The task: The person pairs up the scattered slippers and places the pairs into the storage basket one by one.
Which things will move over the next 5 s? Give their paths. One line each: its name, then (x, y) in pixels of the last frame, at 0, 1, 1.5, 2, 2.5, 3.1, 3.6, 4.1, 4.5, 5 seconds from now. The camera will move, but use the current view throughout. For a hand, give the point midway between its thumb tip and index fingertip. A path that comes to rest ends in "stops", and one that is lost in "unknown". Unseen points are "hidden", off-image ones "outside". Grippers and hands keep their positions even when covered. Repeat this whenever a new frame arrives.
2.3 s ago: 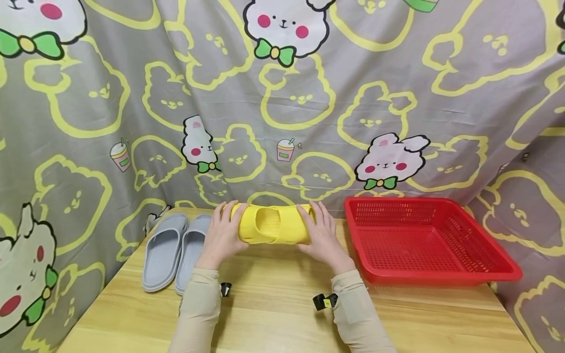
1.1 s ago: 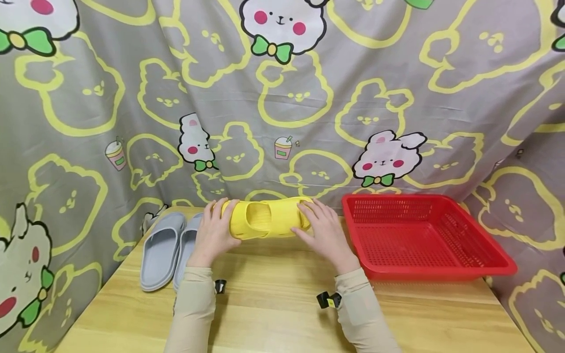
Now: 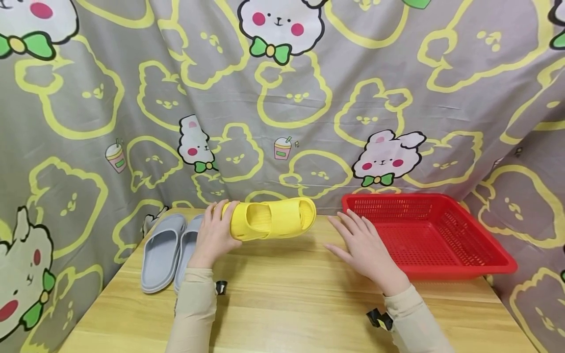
nested pair of yellow slippers: (267, 219) (278, 220) (285, 221) (288, 221) (289, 220) (295, 220) (304, 217) (315, 208) (325, 204) (335, 202)
left hand: (238, 223) (248, 226) (257, 228) (259, 228) (261, 227) (267, 228) (275, 223) (287, 214) (296, 209) (307, 204)
right hand: (330, 234) (366, 248) (381, 253) (395, 254) (403, 255) (406, 257) (404, 260) unknown

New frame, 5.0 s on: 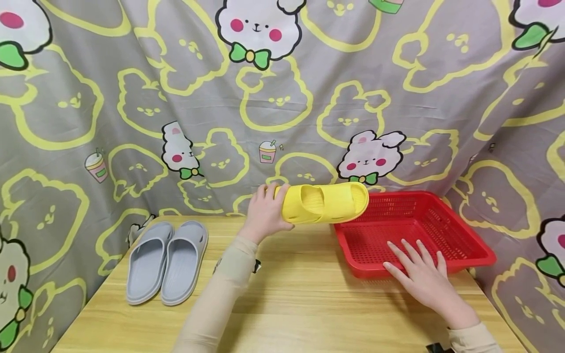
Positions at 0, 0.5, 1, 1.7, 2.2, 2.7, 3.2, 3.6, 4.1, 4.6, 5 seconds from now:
nested pair of yellow slippers: (320, 203) (327, 199) (335, 196) (346, 195) (357, 197) (372, 198) (378, 199) (383, 200) (385, 202) (388, 206) (388, 208)
left hand: (291, 206) (299, 201) (306, 197) (319, 193) (333, 193) (348, 195) (354, 194) (360, 195) (365, 196) (369, 200) (371, 205)

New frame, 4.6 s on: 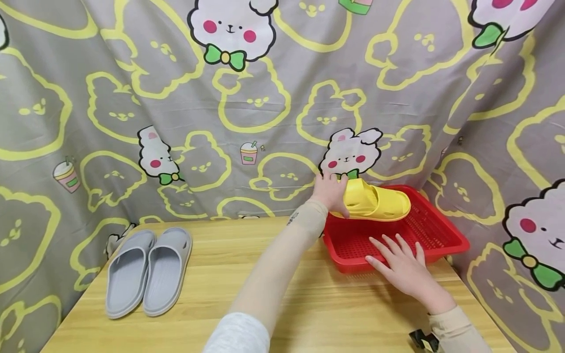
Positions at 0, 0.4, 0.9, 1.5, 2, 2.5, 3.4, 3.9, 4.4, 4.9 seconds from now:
nested pair of yellow slippers: (367, 201) (368, 204) (370, 204) (372, 201) (377, 202) (373, 206) (370, 215) stops
left hand: (349, 197) (352, 201) (354, 201) (356, 200) (361, 203) (358, 205) (354, 216) (353, 218) (354, 219) (360, 215)

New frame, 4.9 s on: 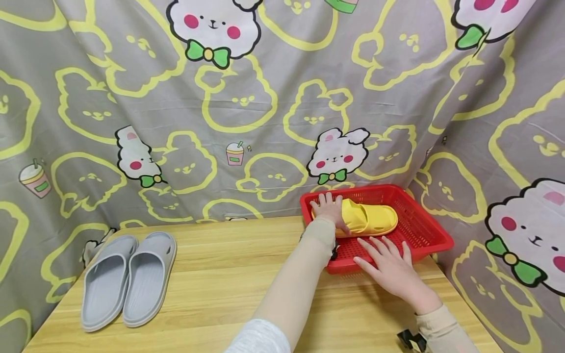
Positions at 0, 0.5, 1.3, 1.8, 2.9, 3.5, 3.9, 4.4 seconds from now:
left hand: (348, 215) (355, 199) (354, 177) (350, 171) (336, 176) (323, 184) (310, 192) (291, 205)

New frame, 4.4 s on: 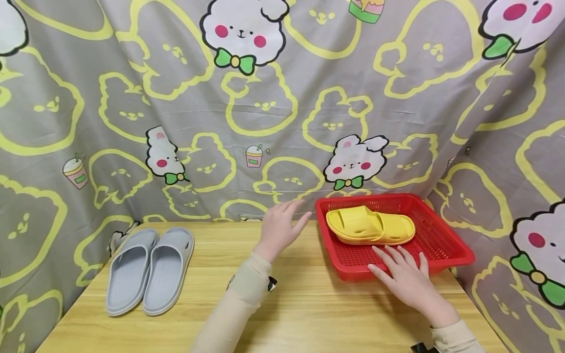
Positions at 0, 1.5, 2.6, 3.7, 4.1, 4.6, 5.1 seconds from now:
left hand: (308, 208) (238, 235) (186, 236) (151, 236) (143, 236) stops

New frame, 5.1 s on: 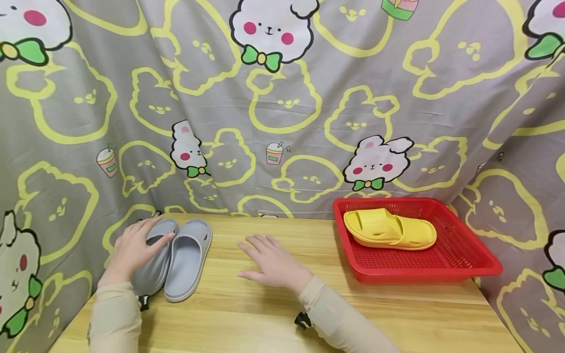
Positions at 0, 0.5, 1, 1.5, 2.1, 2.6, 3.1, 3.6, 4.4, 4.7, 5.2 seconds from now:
gray slipper: (154, 261) (154, 261) (154, 261) (154, 261) (154, 261) (157, 256) (159, 257) (166, 258) stops
gray slipper: (188, 260) (188, 260) (188, 260) (188, 260) (188, 260) (188, 257) (191, 257) (199, 258) stops
left hand: (164, 227) (162, 228) (163, 223) (162, 223) (161, 229) (164, 230) (167, 231) (173, 233) stops
right hand: (236, 259) (224, 253) (212, 250) (205, 244) (202, 243) (198, 243) (197, 244) (200, 241) (202, 233) stops

